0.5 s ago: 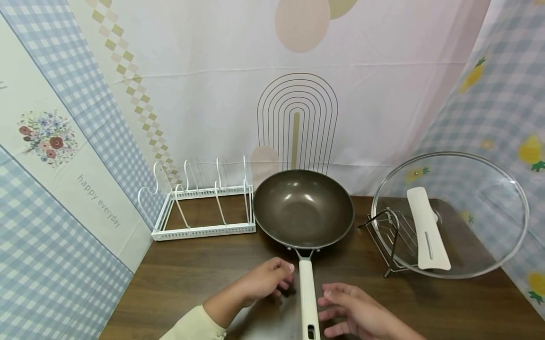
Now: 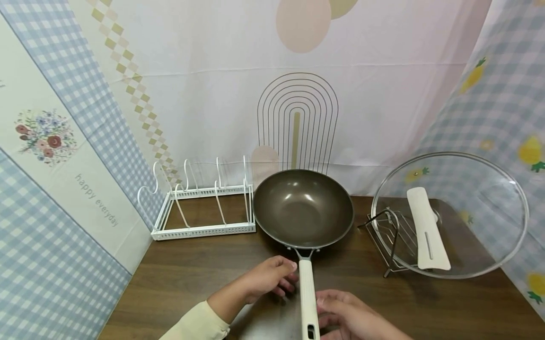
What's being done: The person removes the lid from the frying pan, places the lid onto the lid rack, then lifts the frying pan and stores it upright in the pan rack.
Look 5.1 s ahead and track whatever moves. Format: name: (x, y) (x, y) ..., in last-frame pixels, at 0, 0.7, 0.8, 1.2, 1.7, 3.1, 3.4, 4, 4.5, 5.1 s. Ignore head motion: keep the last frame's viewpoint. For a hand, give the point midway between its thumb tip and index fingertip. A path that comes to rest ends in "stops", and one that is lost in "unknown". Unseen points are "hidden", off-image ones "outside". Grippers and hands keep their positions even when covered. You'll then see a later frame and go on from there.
left hand: (298, 267) (304, 267) (305, 268) (308, 269) (309, 270) (312, 270) stops
right hand: (315, 299) (306, 307) (305, 308) (300, 307) (298, 306) (294, 300) (294, 298) (293, 303) stops

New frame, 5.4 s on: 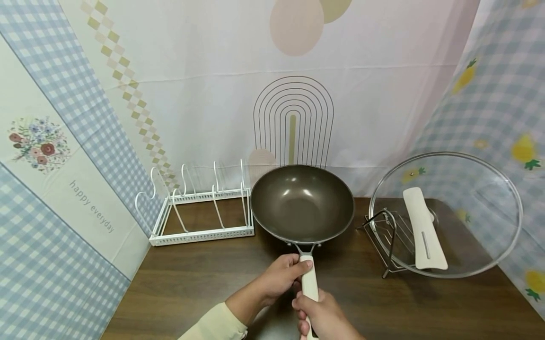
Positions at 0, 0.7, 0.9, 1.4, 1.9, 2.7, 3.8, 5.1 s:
white frying pan with dark interior: (302, 208) (301, 202) (301, 200) (300, 197) (301, 194) (299, 192) (293, 182) (289, 177)
left hand: (313, 268) (313, 262) (312, 261) (312, 257) (313, 255) (313, 255) (311, 250) (310, 251)
right hand: (297, 303) (295, 296) (293, 294) (293, 291) (295, 291) (299, 291) (302, 287) (307, 290)

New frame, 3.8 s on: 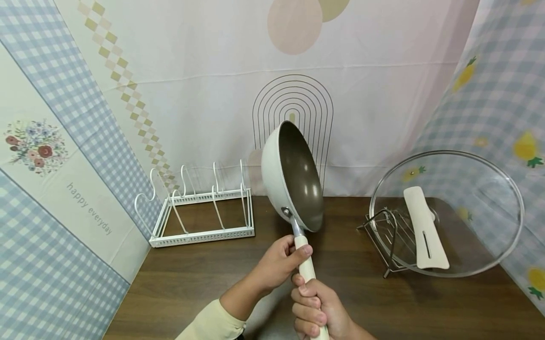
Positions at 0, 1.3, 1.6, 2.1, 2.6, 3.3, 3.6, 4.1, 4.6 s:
right hand: (303, 290) (308, 292) (308, 291) (303, 291) (295, 291) (288, 294) (288, 295) (286, 297) (288, 302)

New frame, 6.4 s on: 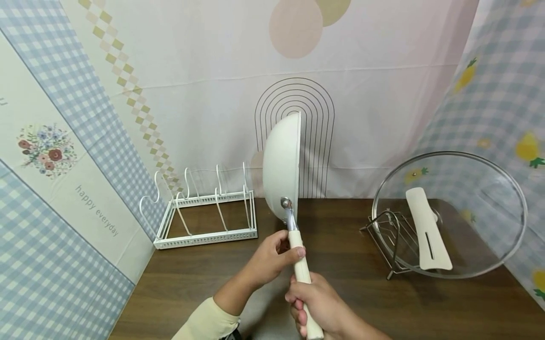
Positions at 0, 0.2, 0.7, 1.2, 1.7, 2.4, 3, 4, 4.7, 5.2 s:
white frying pan with dark interior: (283, 173) (282, 172) (281, 169) (278, 168) (275, 167) (271, 164) (268, 162) (263, 157) (260, 153) (258, 151)
left hand: (304, 249) (304, 248) (304, 246) (303, 245) (302, 245) (301, 243) (300, 241) (297, 237) (295, 235) (293, 232)
right hand: (291, 294) (290, 294) (291, 292) (293, 292) (293, 292) (294, 291) (296, 287) (293, 283) (291, 281) (289, 278)

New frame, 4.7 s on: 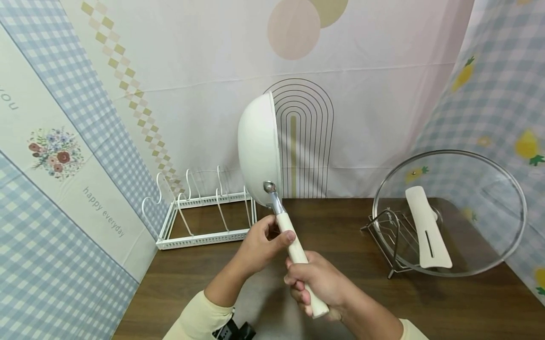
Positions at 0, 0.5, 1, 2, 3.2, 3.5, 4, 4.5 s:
white frying pan with dark interior: (260, 154) (257, 152) (256, 149) (253, 145) (250, 142) (248, 141) (247, 140) (241, 141)
left hand: (294, 233) (292, 230) (291, 228) (288, 224) (285, 221) (284, 221) (281, 220) (276, 222)
right hand: (291, 277) (289, 275) (287, 273) (285, 269) (282, 266) (280, 265) (277, 264) (271, 268)

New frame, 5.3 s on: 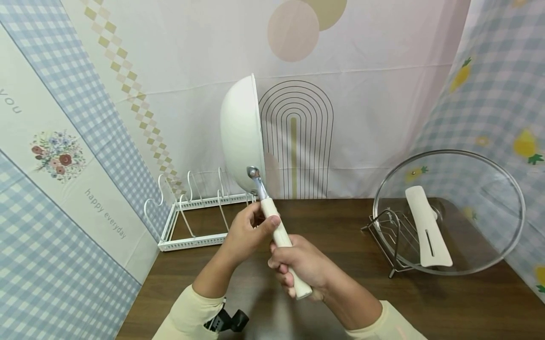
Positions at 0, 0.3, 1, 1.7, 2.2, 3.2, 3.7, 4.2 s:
white frying pan with dark interior: (243, 140) (242, 139) (240, 138) (239, 137) (236, 136) (234, 135) (231, 134) (224, 136)
left hand: (279, 217) (279, 217) (276, 219) (274, 219) (272, 218) (271, 218) (269, 218) (262, 222)

